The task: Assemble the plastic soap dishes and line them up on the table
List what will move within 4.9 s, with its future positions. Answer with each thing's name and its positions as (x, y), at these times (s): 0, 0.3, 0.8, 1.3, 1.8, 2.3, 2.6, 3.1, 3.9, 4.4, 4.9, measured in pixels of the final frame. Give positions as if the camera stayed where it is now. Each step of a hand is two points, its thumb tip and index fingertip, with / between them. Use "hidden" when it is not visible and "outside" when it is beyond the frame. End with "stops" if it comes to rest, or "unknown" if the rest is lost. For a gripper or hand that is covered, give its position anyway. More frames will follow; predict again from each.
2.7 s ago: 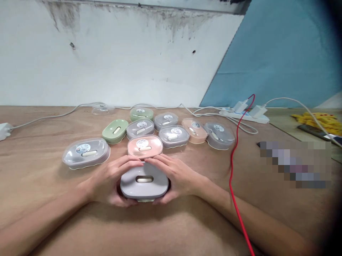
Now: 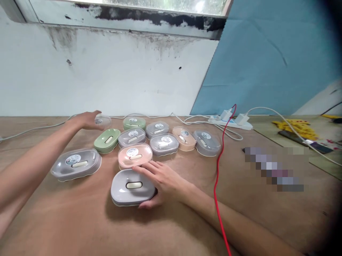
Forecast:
grey soap dish with cream base: (134, 188) (133, 187) (131, 187) (131, 188) (131, 188) (131, 190) (130, 190) (131, 193) (132, 191) (133, 191) (158, 179)
clear lid with sticker: (103, 120) (118, 135) (129, 183) (130, 183) (130, 182) (129, 185) (129, 185) (129, 187) (131, 186) (132, 186) (159, 174)
left hand: (107, 123)/(102, 112) (115, 147)/(118, 126) (124, 201)/(133, 174) (126, 206)/(136, 174) (121, 202)/(135, 175) (123, 207)/(131, 178) (119, 211)/(129, 178) (120, 207)/(131, 180) (121, 210)/(124, 174) (126, 213)/(129, 173) (118, 185)/(119, 161)
right hand: (140, 209)/(131, 168) (139, 211)/(134, 163) (140, 210)/(140, 166) (141, 205)/(135, 168) (140, 207)/(137, 171) (138, 213)/(137, 174) (137, 211)/(129, 174) (138, 216)/(130, 176) (138, 214)/(130, 176) (141, 215)/(136, 181) (167, 190)/(154, 168)

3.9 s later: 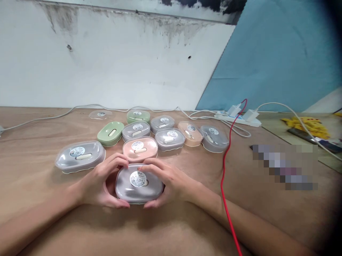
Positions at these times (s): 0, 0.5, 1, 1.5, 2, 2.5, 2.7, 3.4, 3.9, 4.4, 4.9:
grey soap dish with cream base: (139, 186) (140, 186) (166, 174) (188, 152) (192, 152) stops
clear lid with sticker: (139, 181) (140, 181) (167, 169) (188, 148) (193, 147) stops
green slotted soap dish tray: (111, 133) (111, 133) (111, 133) (111, 133) (111, 133) (111, 133) (111, 133) (112, 136) (110, 131) (143, 195) (143, 182)
clear lid with sticker: (100, 114) (100, 114) (100, 114) (100, 114) (97, 114) (103, 109) (109, 125) (113, 127) (112, 123) (138, 192) (144, 177)
left hand: (128, 203)/(130, 168) (132, 206)/(136, 168) (124, 179)/(125, 155) (100, 123)/(106, 113) (106, 114)/(105, 110) (112, 115)/(102, 113) (119, 129)/(113, 118) (126, 128)/(118, 119) (121, 134)/(124, 113) (130, 214)/(165, 161) (142, 196)/(147, 161)
right hand: (144, 209)/(136, 170) (148, 209)/(142, 176) (173, 185)/(160, 162) (190, 160)/(180, 140) (145, 183)/(142, 177) (144, 183)/(142, 176) (146, 183)/(142, 177) (146, 183)/(143, 178) (146, 182)/(143, 178) (158, 160)/(154, 161) (148, 199)/(143, 162)

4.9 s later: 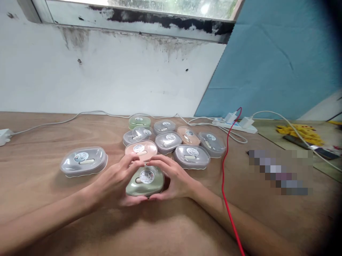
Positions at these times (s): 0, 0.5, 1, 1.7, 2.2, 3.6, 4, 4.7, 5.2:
green slotted soap dish tray: (145, 183) (143, 181) (141, 180) (158, 154) (170, 128) (179, 126) stops
clear lid with sticker: (146, 177) (143, 174) (170, 138) (161, 136) (161, 136) hidden hidden hidden hidden
grey slotted soap dish tray: (138, 136) (138, 136) (138, 136) (138, 136) (135, 136) (136, 129) (150, 118) (142, 131) (142, 131)
cream soap dish base: hidden hidden hidden hidden hidden (132, 140) (121, 133) stops
pink slotted soap dish tray: (141, 151) (141, 151) (141, 151) (141, 151) (141, 151) (141, 151) (141, 151) (140, 158) (135, 148)
clear lid with sticker: (139, 148) (139, 148) (139, 148) (139, 148) (139, 148) (139, 148) (139, 148) (148, 124) (147, 126)
left hand: (143, 198)/(148, 164) (134, 197)/(136, 161) (129, 197)/(137, 160) (138, 131)/(134, 126) (141, 140)/(140, 129) (133, 139)/(135, 113) (134, 153)/(129, 137) (134, 158)/(128, 144) (127, 158)/(135, 142)
right hand: (149, 201)/(144, 165) (152, 195)/(146, 165) (173, 144)/(179, 132) (159, 169)/(155, 156) (165, 130)/(165, 123) (141, 137)/(140, 134) (152, 127)/(155, 122) (144, 135)/(149, 121) (141, 160)/(137, 145)

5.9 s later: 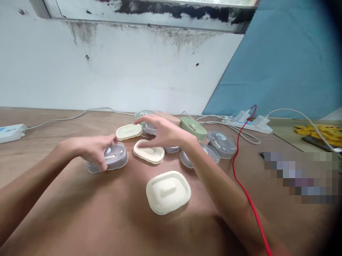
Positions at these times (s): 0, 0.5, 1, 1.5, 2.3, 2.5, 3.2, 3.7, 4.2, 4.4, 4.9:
pink slotted soap dish tray: (167, 118) (172, 115) (177, 113) stops
grey slotted soap dish tray: (110, 157) (125, 148) (136, 137) (160, 119) (156, 137) (156, 137) (156, 137) (156, 137) (155, 136) (150, 137) (121, 133)
clear lid with sticker: (108, 151) (156, 124) hidden hidden hidden hidden hidden hidden hidden hidden hidden
cream soap dish base: hidden hidden (129, 148) (151, 167) stops
green slotted soap dish tray: (141, 117) (141, 117) (141, 117) (141, 117) (141, 113) (144, 109) (137, 124) (130, 122) (109, 120) stops
clear lid with sticker: (143, 113) (143, 113) (143, 113) (143, 113) (138, 109) (138, 104) (158, 122) hidden hidden hidden hidden
grey slotted soap dish tray: (172, 149) (172, 149) (172, 149) (172, 149) (172, 149) (172, 149) (172, 149) (172, 149) (172, 149) (172, 149) (180, 139)
clear lid with sticker: (176, 139) (176, 139) (176, 139) (176, 139) (176, 139) (176, 139) (176, 139) (176, 139) (176, 131) (175, 123) hidden
left hand: (106, 168)/(116, 148) (127, 156)/(132, 126) (133, 147)/(137, 125) (131, 125)/(129, 115) (141, 119)/(135, 106) (142, 120)/(138, 101) (133, 137)/(140, 103) (128, 133)/(130, 114) (155, 138)/(161, 125) (155, 145)/(158, 137) (167, 147)/(170, 133)
right hand: (141, 144)/(135, 126) (158, 129)/(155, 119) (139, 150)/(135, 142) (162, 128)/(159, 116) (165, 119)/(160, 115) (157, 123)/(155, 102) (145, 136)/(144, 123) (154, 122)/(155, 120) (172, 141)/(171, 128) (172, 132)/(173, 122) (175, 139)/(172, 122)

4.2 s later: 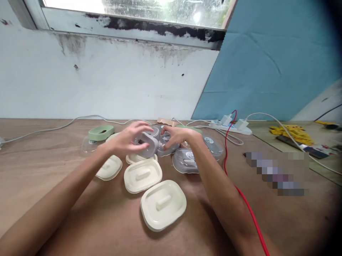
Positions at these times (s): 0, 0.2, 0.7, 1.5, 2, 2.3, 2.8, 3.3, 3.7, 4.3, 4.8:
grey slotted soap dish tray: (145, 144) (141, 145) (103, 144) stops
grey slotted soap dish tray: (168, 146) (168, 146) (169, 147) (168, 146) (161, 136) (161, 134) (163, 154) (149, 152) (145, 156) stops
clear lid with sticker: (167, 137) (165, 129) hidden hidden hidden hidden hidden hidden hidden hidden hidden
grey slotted soap dish tray: hidden hidden hidden (159, 130) (159, 130) (159, 130) (159, 130) (160, 133) (156, 127) (144, 139) (158, 124)
left hand: (147, 145)/(152, 132) (148, 152)/(150, 144) (159, 153)/(161, 139) (156, 146)/(152, 140) (150, 127)/(147, 132) (154, 154)/(148, 127) (155, 168)/(159, 145) (152, 156)/(147, 151) (153, 144)/(147, 126) (145, 148)/(139, 117) (149, 141)/(144, 125)
right hand: (164, 147)/(162, 134) (163, 138)/(164, 128) (167, 145)/(163, 128) (163, 150)/(164, 134) (160, 145)/(165, 142) (161, 145)/(163, 133) (163, 138)/(157, 122) (166, 142)/(160, 126) (154, 132)/(157, 125) (149, 137)/(148, 130) (157, 130)/(160, 125)

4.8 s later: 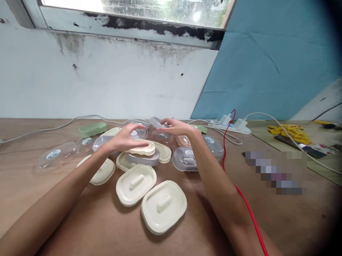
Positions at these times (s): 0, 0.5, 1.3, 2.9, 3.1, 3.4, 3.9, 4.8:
grey slotted soap dish tray: (157, 124) (160, 134) (160, 134) (160, 134) (160, 134) hidden hidden hidden
cream soap dish base: (142, 148) (138, 142) stops
pink slotted soap dish tray: (183, 142) (186, 139) (144, 136) (175, 129) stops
clear lid with sticker: (184, 139) (183, 134) (161, 130) hidden hidden hidden hidden hidden
grey slotted soap dish tray: (213, 147) (213, 147) (213, 147) hidden (210, 131) (153, 138) (141, 133) (156, 119)
clear lid with sticker: (211, 141) (211, 141) (211, 141) hidden (208, 123) (153, 131) (159, 124) hidden
left hand: (148, 141)/(143, 125) (147, 149)/(146, 144) (145, 145)/(142, 123) (138, 136)/(137, 128) (145, 135)/(143, 124) (153, 152)/(155, 131) (142, 139)/(143, 129) (148, 136)/(135, 117)
right hand: (156, 129)/(159, 125) (178, 142)/(182, 130) (159, 133)/(159, 126) unknown

